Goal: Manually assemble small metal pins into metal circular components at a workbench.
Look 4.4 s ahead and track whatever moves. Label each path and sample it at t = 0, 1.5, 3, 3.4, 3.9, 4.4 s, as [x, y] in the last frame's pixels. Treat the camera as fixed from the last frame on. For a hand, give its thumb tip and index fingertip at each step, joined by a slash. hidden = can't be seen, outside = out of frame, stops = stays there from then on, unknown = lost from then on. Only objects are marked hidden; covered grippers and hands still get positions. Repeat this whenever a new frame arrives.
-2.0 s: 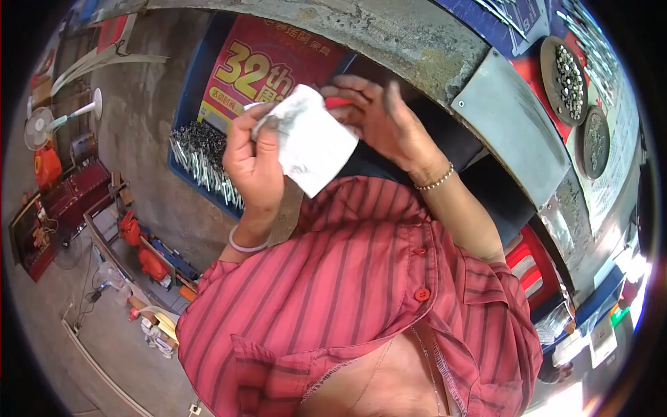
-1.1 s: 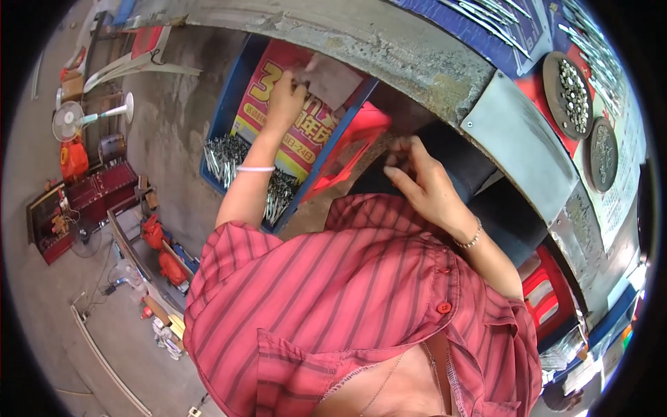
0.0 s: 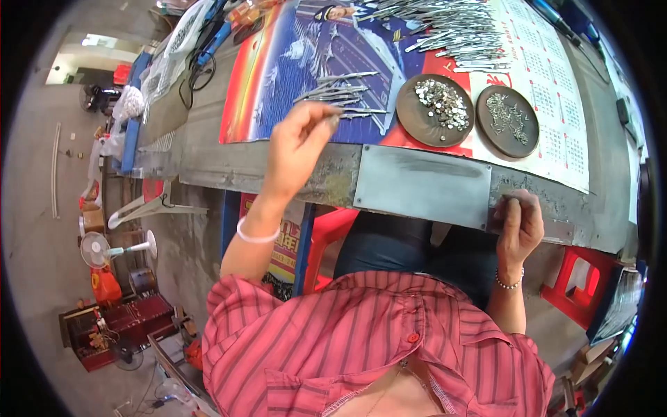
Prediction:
slim pointed metal rod: [333, 118] [401, 252] [448, 253] [443, 253] [436, 248] [424, 233]
tiny metal pin: hidden hidden [456, 250] [453, 249] [442, 244] hidden
left hand: [331, 123]/[336, 116] [399, 261]/[406, 246] [442, 253]/[442, 244] [438, 253]/[437, 243] [428, 248]/[427, 237] [413, 236]/[416, 224]
right hand: [511, 199]/[509, 201] [502, 110]/[508, 103] [452, 240]/[451, 229] [450, 240]/[450, 226] [436, 236]/[436, 223] [427, 246]/[420, 230]

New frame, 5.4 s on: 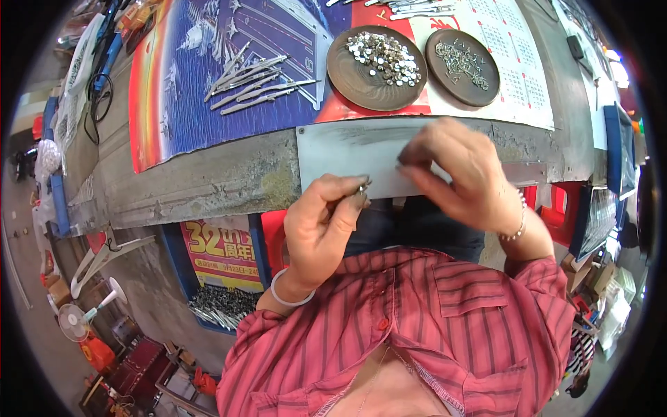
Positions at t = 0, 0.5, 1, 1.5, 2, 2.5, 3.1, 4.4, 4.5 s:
slim pointed metal rod: [362, 190] [399, 183] [426, 202] [424, 213] [423, 204] [429, 205] [426, 193] [430, 135] [430, 135]
small round metal nut: hidden [402, 183] [430, 199] [428, 207] [426, 202] [430, 207] [429, 191] hidden hidden
left hand: [358, 200]/[359, 186] [393, 199]/[399, 171] [416, 218]/[424, 193] [415, 225]/[424, 206] [411, 223]/[421, 201] [419, 224]/[426, 202] [420, 217]/[415, 194] [407, 140]/[427, 132] [406, 140]/[426, 132]
right hand: [410, 171]/[416, 161] [410, 194]/[414, 188] [432, 205]/[437, 188] [426, 215]/[434, 201] [414, 205]/[430, 201] [403, 224]/[417, 218] [428, 160]/[477, 113] [491, 143]/[495, 146] [491, 143]/[494, 146]

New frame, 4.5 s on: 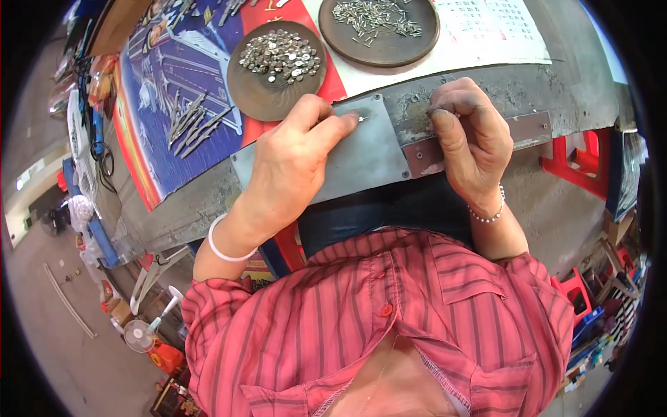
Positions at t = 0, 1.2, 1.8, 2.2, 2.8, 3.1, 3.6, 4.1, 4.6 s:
slim pointed metal rod: [359, 120] [323, 128] [323, 185] [336, 209] [326, 214] [324, 209] [338, 223] [334, 220] [320, 214]
left hand: [332, 134]/[350, 119] [298, 145]/[316, 129] [315, 208]/[316, 172] [334, 222]/[327, 197] [328, 230]/[313, 196] [319, 225]/[311, 200] [339, 238]/[330, 203] [336, 239]/[328, 209] [316, 227]/[310, 198]
right hand: [429, 111]/[441, 111] [415, 111]/[431, 111] [328, 196]/[338, 183] [330, 197]/[340, 197] [339, 204]/[338, 202] [329, 209]/[330, 201] [335, 211]/[342, 206] [342, 204]/[341, 208] [322, 217]/[326, 212]

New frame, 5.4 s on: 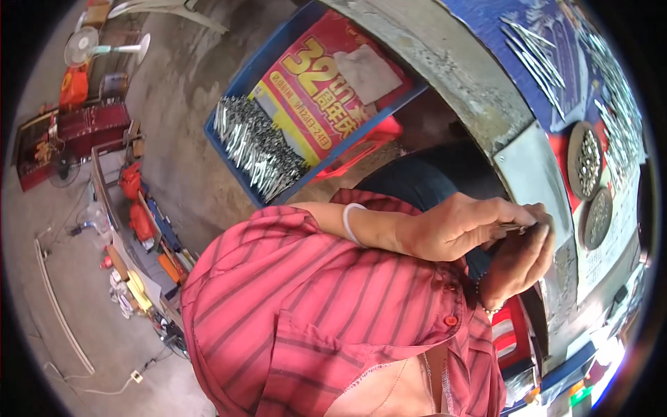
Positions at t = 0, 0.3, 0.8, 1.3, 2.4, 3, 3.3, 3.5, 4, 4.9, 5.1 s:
slim pointed metal rod: [511, 228] [329, 118] [237, 150] hidden hidden hidden hidden hidden hidden hidden hidden
slim pointed metal rod: hidden hidden hidden hidden hidden hidden hidden hidden [534, 83] [528, 94] [514, 161]
left hand: [498, 234]/[523, 219] [333, 125]/[341, 112] [248, 141]/[245, 136] [232, 128]/[232, 122] [249, 149]/[241, 129] [249, 113]/[245, 94] [438, 111]/[464, 105] [518, 108]/[539, 109] [524, 76]/[529, 69] [514, 94]/[535, 92] [506, 170]/[522, 157]
right hand: [545, 230]/[527, 216] [519, 207]/[507, 192] [498, 199]/[492, 190] [515, 215]/[511, 211] [499, 214]/[505, 213] [525, 235]/[530, 234] [565, 265]/[566, 261] [566, 264]/[568, 261] [564, 253]/[565, 256] [564, 250]/[566, 255] [571, 254]/[574, 257]

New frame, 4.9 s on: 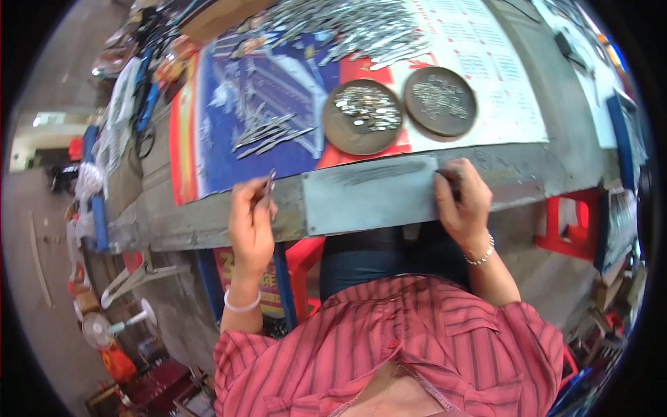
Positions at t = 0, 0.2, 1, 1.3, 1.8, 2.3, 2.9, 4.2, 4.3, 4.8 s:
slim pointed metal rod: [268, 188] [307, 230] [372, 249] [388, 247] [393, 235] [403, 234] [403, 235] [361, 214] [358, 214] [355, 212]
tiny metal pin: hidden hidden hidden [439, 78] [430, 138] [407, 225] [406, 233] hidden hidden hidden
left hand: [265, 200]/[266, 182] [312, 238]/[308, 219] [373, 260]/[380, 236] [386, 258]/[395, 235] [391, 244]/[399, 224] [398, 238]/[394, 229] [396, 241]/[391, 234] [353, 221]/[355, 206] [348, 221]/[351, 207] [345, 220]/[347, 207]
right hand: [439, 177]/[445, 175] [445, 168]/[452, 164] [443, 93]/[449, 88] [446, 81]/[449, 78] [448, 114]/[448, 130] [408, 213]/[413, 221] [400, 226]/[412, 227] [372, 141]/[364, 125] [372, 141]/[364, 126] [381, 158]/[379, 148]

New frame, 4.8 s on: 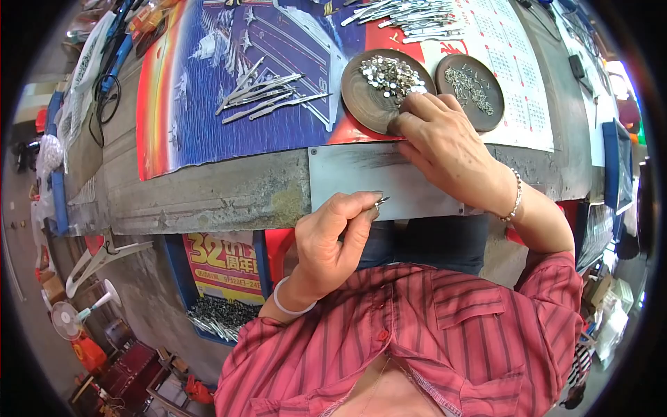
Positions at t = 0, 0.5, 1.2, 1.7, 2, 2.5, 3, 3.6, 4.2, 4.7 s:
slim pointed metal rod: [378, 202] [388, 208] [432, 212] [429, 220] [428, 229] [424, 217] [423, 220] [425, 220] [423, 223] [428, 233]
left hand: [364, 210]/[371, 196] [381, 219]/[388, 196] [424, 233]/[433, 205] [423, 238]/[431, 213] [421, 245]/[428, 224] [415, 240]/[422, 218] [416, 241]/[421, 218] [419, 242]/[418, 224] [413, 230]/[419, 213] [416, 224]/[434, 222]
right hand: [407, 142]/[408, 131] [424, 220]/[431, 214] [434, 225]/[448, 216] [435, 225]/[439, 213] [427, 232]/[438, 221] [415, 221]/[430, 217] [407, 234]/[419, 227] [431, 209]/[484, 159] [431, 212]/[450, 180] [442, 203]/[443, 209]

